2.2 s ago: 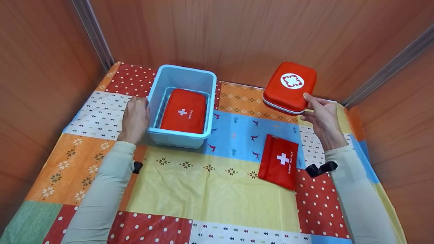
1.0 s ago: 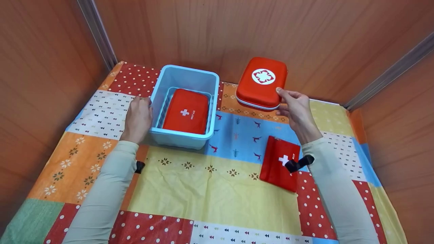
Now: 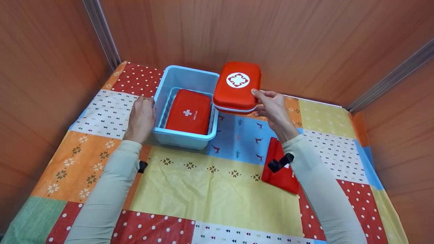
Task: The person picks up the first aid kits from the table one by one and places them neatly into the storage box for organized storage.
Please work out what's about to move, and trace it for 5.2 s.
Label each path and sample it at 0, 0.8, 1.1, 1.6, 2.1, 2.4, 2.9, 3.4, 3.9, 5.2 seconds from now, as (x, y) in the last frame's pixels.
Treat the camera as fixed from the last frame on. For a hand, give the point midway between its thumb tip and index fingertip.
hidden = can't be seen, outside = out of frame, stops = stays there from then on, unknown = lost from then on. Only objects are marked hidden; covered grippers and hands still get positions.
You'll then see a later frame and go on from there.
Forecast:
red hard first aid case with round emblem: (237, 86) (219, 91) (214, 93) (206, 96) (203, 100) (200, 102) (196, 106) (192, 112) stops
right hand: (253, 92) (235, 94) (229, 95) (221, 97) (216, 101) (213, 102) (207, 105) (207, 108) (212, 110) (246, 119)

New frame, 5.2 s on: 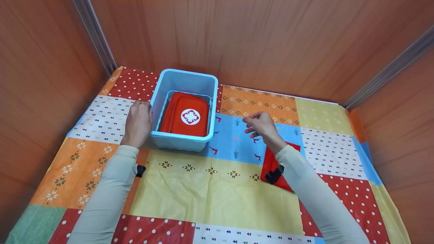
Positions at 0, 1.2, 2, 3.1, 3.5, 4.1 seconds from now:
flat red first aid kit pouch with white cross: (277, 167) (277, 167) (277, 167) (284, 165) stops
right hand: (242, 120) (286, 140) (294, 154) (291, 164) stops

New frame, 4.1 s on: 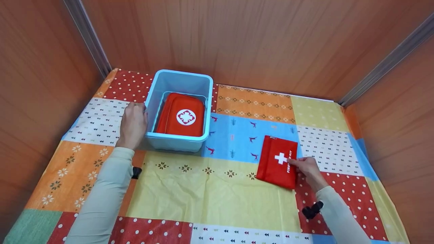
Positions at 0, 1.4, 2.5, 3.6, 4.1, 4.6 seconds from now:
flat red first aid kit pouch with white cross: (278, 161) (278, 154) (277, 144) (271, 128) (263, 119) (255, 112)
right hand: (289, 162) (291, 149) (289, 137) (282, 120) (274, 110) (267, 102)

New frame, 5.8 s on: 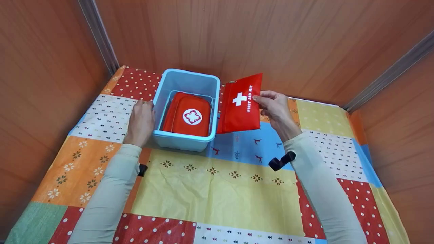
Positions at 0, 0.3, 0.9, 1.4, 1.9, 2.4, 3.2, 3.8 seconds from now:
flat red first aid kit pouch with white cross: (240, 104) (232, 104) (216, 104) (208, 105) (201, 108) (196, 111) (194, 113) (194, 115)
right hand: (252, 94) (243, 93) (226, 94) (217, 95) (209, 98) (204, 100) (205, 102) (223, 108)

